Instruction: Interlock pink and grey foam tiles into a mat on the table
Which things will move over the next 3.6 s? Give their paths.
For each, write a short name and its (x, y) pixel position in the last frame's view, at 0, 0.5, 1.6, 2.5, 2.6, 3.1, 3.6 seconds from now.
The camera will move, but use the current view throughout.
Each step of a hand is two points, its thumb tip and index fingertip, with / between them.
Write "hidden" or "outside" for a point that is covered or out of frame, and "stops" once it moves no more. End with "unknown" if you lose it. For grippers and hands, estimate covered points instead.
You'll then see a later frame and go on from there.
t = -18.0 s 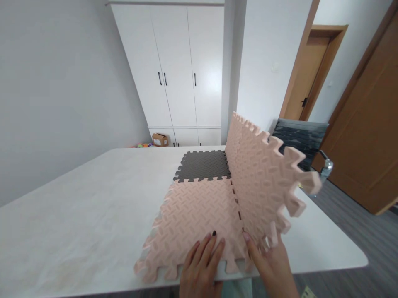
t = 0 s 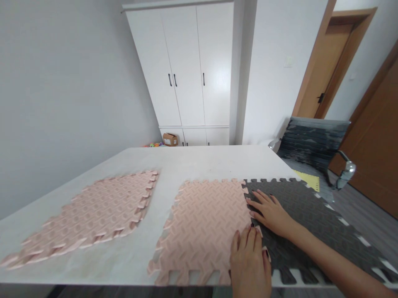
pink foam tile: (101, 208) (101, 208) hidden (229, 185) (233, 183) (268, 150) (263, 159)
right hand: (252, 213)/(247, 202) (246, 189)/(242, 182) (246, 190)/(243, 183) (266, 171)/(254, 177) (270, 174)/(262, 177) (300, 160)/(299, 160) (290, 166)/(293, 167)

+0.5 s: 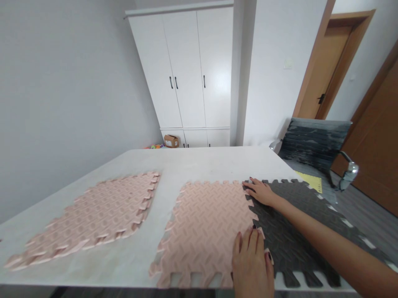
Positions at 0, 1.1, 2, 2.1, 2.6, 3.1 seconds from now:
pink foam tile: (104, 209) hidden (230, 186) (234, 184) (269, 151) (264, 159)
right hand: (247, 190)/(243, 182) (247, 191)/(244, 183) (267, 172)/(255, 177) (271, 174)/(263, 178) (302, 161)/(300, 161) (292, 166)/(295, 168)

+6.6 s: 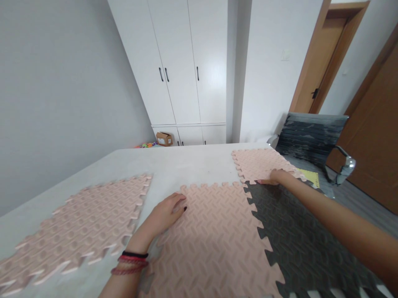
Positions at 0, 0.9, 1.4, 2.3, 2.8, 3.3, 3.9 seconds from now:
pink foam tile: (90, 218) (90, 218) (143, 189) (207, 155) (213, 165) stops
left hand: (184, 206)/(187, 200) (177, 201)/(180, 199) unknown
right hand: (257, 181)/(275, 170) (250, 181)/(266, 178) (249, 182)/(265, 180) (249, 181)/(266, 176) stops

